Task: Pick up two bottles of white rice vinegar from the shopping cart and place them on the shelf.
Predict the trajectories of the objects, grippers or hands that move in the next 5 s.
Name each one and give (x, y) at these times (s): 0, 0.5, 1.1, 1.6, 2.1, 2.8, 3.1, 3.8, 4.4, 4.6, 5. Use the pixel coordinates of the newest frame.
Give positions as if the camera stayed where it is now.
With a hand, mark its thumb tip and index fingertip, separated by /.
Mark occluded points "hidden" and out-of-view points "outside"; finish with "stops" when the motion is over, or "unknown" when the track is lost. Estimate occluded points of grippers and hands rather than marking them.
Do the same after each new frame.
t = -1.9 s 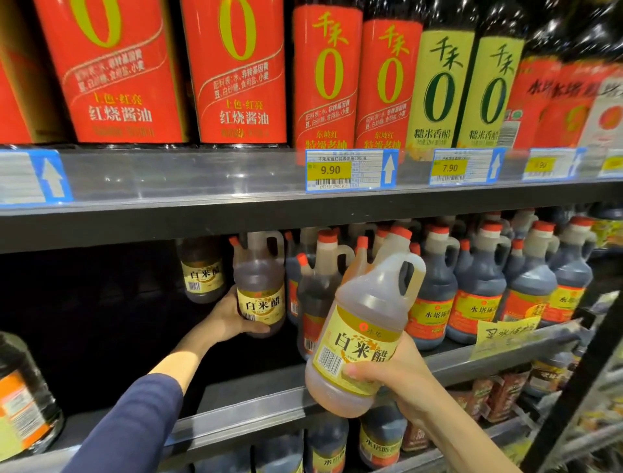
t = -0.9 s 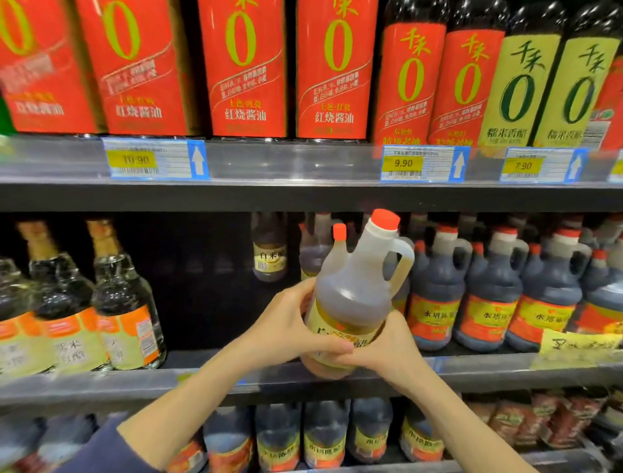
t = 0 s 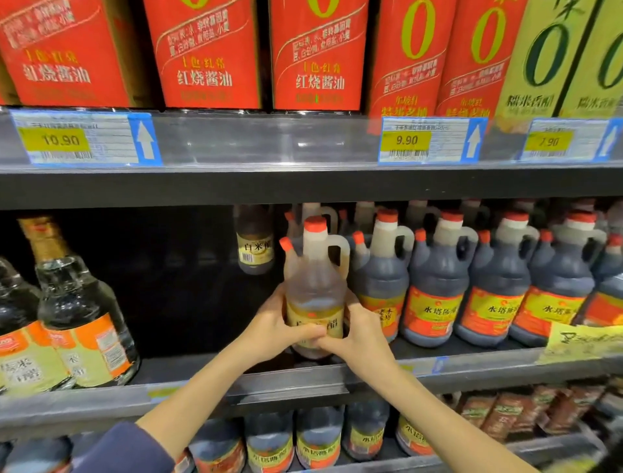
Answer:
left hand: (324, 329)/(306, 283) (326, 321)/(307, 281) (314, 344)/(301, 303) (319, 338)/(302, 301) (318, 340)/(304, 300) (263, 407)/(231, 352) outside unknown
right hand: (306, 336)/(330, 307) (312, 331)/(333, 308) (319, 334)/(338, 317) (323, 332)/(337, 309) (322, 331)/(340, 319) (328, 380)/(324, 343) outside/(294, 430) unknown

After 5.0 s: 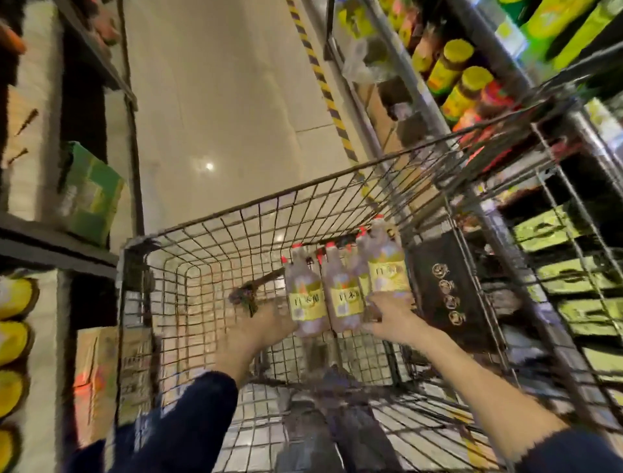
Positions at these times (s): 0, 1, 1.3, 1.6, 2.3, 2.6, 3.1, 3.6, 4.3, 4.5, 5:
white rice vinegar bottle with yellow label: (306, 295) (303, 297) (290, 310) (279, 314) (275, 314) (276, 310) (285, 291) (457, 274) hidden hidden hidden
white rice vinegar bottle with yellow label: (344, 291) (342, 292) (343, 295) (335, 297) (332, 297) (329, 296) (351, 284) (534, 278) hidden hidden hidden
left hand: (308, 322)/(286, 306) (320, 318)/(304, 306) (305, 330)/(295, 320) (293, 335)/(284, 322) (292, 330)/(280, 326) (295, 330)/(281, 321) (307, 333)/(285, 305) (454, 415)/(410, 268) unknown
right hand: (355, 327)/(362, 304) (339, 320)/(344, 304) (331, 314)/(352, 303) (331, 316)/(344, 307) (321, 307)/(333, 302) (319, 306)/(326, 304) (341, 324)/(348, 298) (519, 388)/(579, 334) unknown

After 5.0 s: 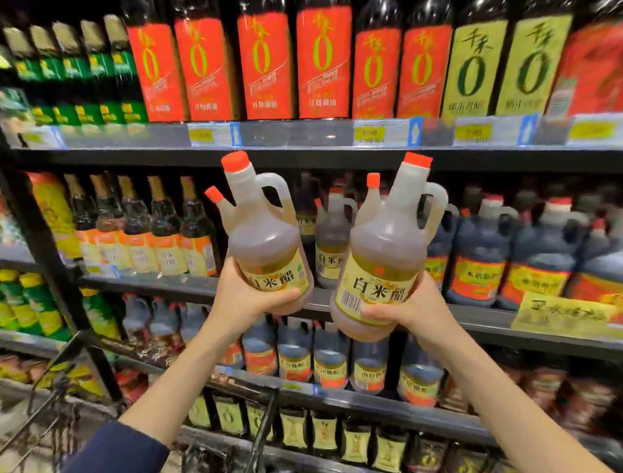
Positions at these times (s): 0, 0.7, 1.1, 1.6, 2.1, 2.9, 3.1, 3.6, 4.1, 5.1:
white rice vinegar bottle with yellow label: (267, 242) (280, 229) (289, 230) (300, 224) (299, 224) (300, 222) (298, 221) (281, 196) stops
white rice vinegar bottle with yellow label: (384, 258) (353, 239) (346, 240) (337, 241) (336, 240) (335, 241) (336, 240) (314, 233) (287, 230) (284, 235)
left hand: (301, 293)/(262, 246) (297, 268)/(278, 233) (301, 269)/(299, 243) (312, 255)/(301, 231) (305, 256)/(303, 231) (307, 255)/(302, 232) (309, 250)/(294, 225) (319, 267)/(317, 227) (296, 262)/(291, 216) (285, 271)/(287, 249)
right hand: (361, 318)/(375, 262) (332, 285)/(355, 253) (333, 286)/(350, 250) (318, 283)/(351, 244) (318, 282)/(348, 249) (321, 281)/(345, 251) (322, 281)/(345, 251) (303, 277)/(328, 234) (277, 262)/(295, 244) (283, 271)/(305, 270)

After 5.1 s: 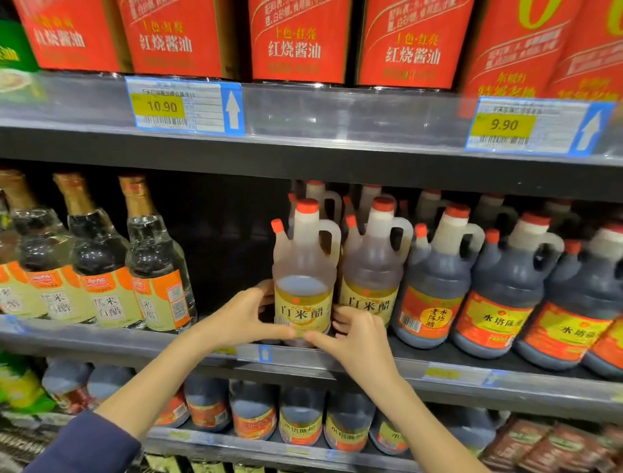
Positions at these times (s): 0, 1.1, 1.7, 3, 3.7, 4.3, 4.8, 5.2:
white rice vinegar bottle with yellow label: (305, 277) (308, 268) (312, 266) (329, 280) hidden hidden hidden hidden
left hand: (303, 329)/(294, 281) (304, 322)/(299, 287) (308, 324)/(304, 293) outside/(155, 424) unknown
right hand: (298, 327)/(326, 315) (306, 313)/(329, 304) (312, 313)/(327, 314) (287, 408)/(289, 355) unknown

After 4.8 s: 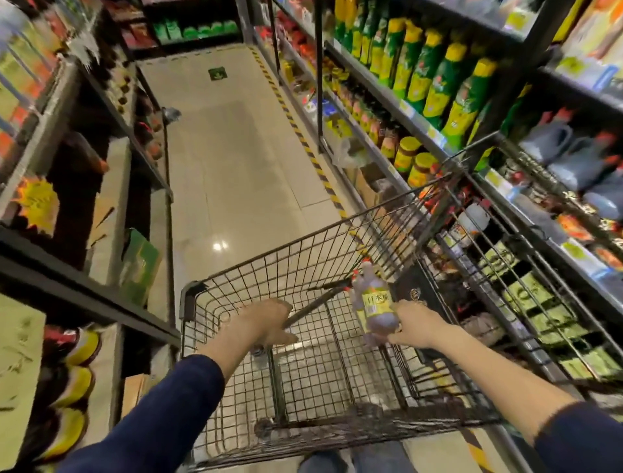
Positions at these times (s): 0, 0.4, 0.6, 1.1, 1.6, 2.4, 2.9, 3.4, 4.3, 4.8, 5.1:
white rice vinegar bottle with yellow label: (376, 299) (376, 299) (376, 299) (376, 298) (374, 300) (327, 328) (329, 323) (325, 325) (337, 271) (501, 214) outside
white rice vinegar bottle with yellow label: (367, 318) (367, 318) (367, 318) (367, 318) (367, 318) (370, 324) (367, 329) (363, 326) (399, 286) outside outside
left hand: (297, 338)/(288, 319) (345, 327)/(329, 307) (368, 324)/(346, 312) (392, 313)/(382, 305) (388, 311)/(377, 308) (340, 330)/(330, 340) (343, 320)/(336, 340) (340, 320)/(329, 341) (349, 295)/(336, 287) (525, 267)/(498, 237) outside
right hand: (380, 336)/(384, 319) (396, 323)/(396, 313) (399, 319)/(396, 313) (390, 312)/(391, 303) (388, 311)/(388, 304) (370, 332)/(378, 327) (354, 335)/(363, 330) (352, 329)/(359, 325) (379, 306)/(393, 291) (594, 306)/outside outside

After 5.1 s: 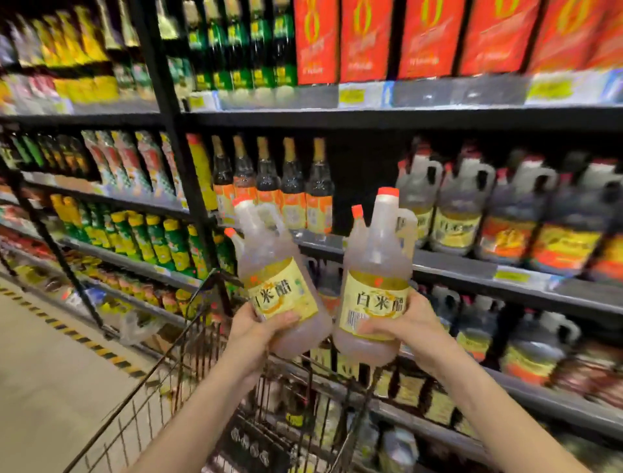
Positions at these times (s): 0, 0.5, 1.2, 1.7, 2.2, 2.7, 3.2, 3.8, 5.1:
white rice vinegar bottle with yellow label: (278, 285) (337, 214) (359, 187) (370, 202) (374, 194) (378, 194) (379, 195) (381, 192) (379, 159)
white rice vinegar bottle with yellow label: (374, 285) (463, 239) (451, 211) (443, 212) (436, 207) (433, 204) (433, 201) (429, 204) (376, 195)
left hand: (310, 324)/(287, 300) (374, 245)/(349, 226) (390, 214)/(355, 190) (382, 228)/(358, 203) (386, 219)/(367, 197) (386, 220)/(368, 200) (383, 225)/(374, 203) (387, 223)/(369, 204) (378, 216)/(369, 189)
right hand: (351, 330)/(372, 293) (438, 276)/(453, 246) (426, 238)/(440, 220) (416, 237)/(431, 221) (406, 232)/(424, 218) (408, 227)/(421, 215) (410, 224)/(420, 213) (405, 228)/(421, 215) (358, 222)/(381, 201)

